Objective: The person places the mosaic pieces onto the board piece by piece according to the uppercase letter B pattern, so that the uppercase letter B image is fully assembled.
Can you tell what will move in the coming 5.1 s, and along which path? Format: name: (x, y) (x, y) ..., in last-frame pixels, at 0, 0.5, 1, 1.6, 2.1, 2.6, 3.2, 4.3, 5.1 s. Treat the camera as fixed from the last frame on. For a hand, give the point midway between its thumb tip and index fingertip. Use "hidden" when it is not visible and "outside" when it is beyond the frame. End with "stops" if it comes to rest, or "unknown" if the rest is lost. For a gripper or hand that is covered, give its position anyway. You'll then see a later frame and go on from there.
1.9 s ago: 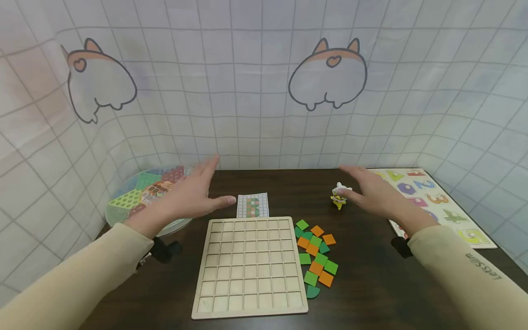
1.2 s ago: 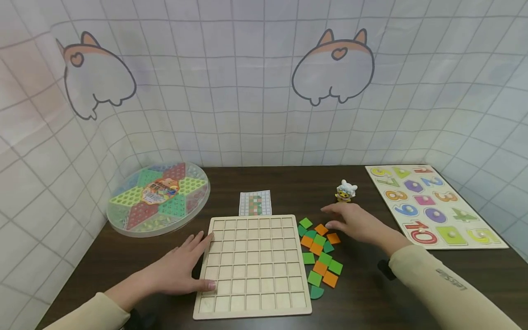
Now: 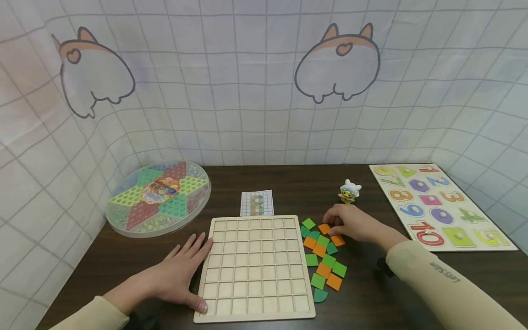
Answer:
orange square tile: (324, 228) (325, 225) (310, 223) (255, 235) (243, 233) stops
right hand: (323, 225) (324, 223) (308, 221) (257, 233) (245, 233) (244, 235) (245, 231) (309, 220) (300, 218)

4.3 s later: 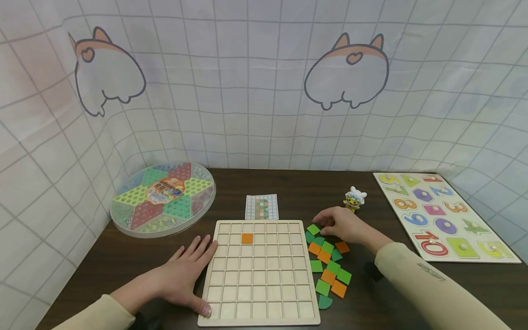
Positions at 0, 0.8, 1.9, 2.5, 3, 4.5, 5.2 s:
light green square tile: (314, 229) (305, 224) (261, 237) stops
right hand: (314, 225) (305, 223) (261, 237) (259, 237) (259, 236) (307, 232) (309, 231)

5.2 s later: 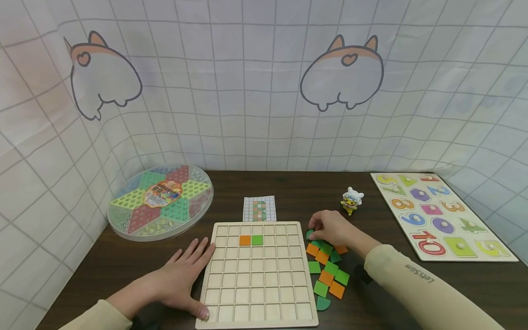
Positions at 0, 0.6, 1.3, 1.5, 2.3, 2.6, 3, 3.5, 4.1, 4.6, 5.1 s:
dark green quarter-circle tile: (310, 235) (310, 235) (291, 230) (281, 235) (268, 240) stops
right hand: (307, 232) (306, 233) (290, 228) (282, 231) (269, 237) (269, 239) (269, 239) (279, 231) (331, 237) (335, 246) (338, 241)

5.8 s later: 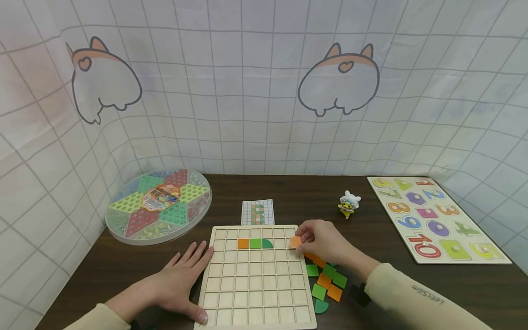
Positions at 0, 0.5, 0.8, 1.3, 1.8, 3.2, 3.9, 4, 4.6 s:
orange square tile: (295, 242) (270, 252) stops
dark green quarter-circle tile: (317, 246) (317, 246) (317, 246) (317, 246) (317, 246) (316, 247) (315, 243) (315, 243) (300, 241)
right hand: (295, 241) (272, 249) (270, 253) (268, 252) (268, 251) (314, 245) (313, 242) (313, 241) (296, 239)

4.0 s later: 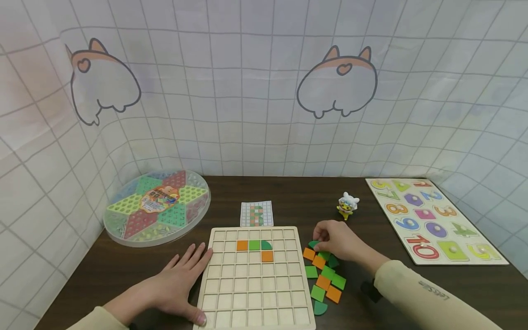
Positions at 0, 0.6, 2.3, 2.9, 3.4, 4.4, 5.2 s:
dark green quarter-circle tile: (314, 244) (299, 242) (266, 268) stops
right hand: (311, 242) (295, 240) (267, 264) (267, 265) (268, 267) (317, 243) (319, 243)

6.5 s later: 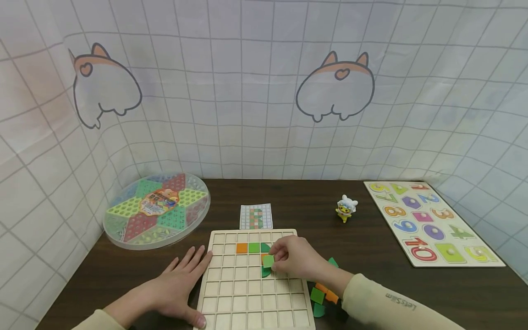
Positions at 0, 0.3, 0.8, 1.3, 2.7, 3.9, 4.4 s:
light green square tile: (268, 261) (259, 266) (254, 272) stops
light green square tile: (338, 284) (338, 284) (338, 284) (338, 284) (338, 284) (340, 278) (337, 265)
right hand: (270, 260) (261, 265) (257, 271) (255, 271) (316, 249) (337, 278) (332, 264)

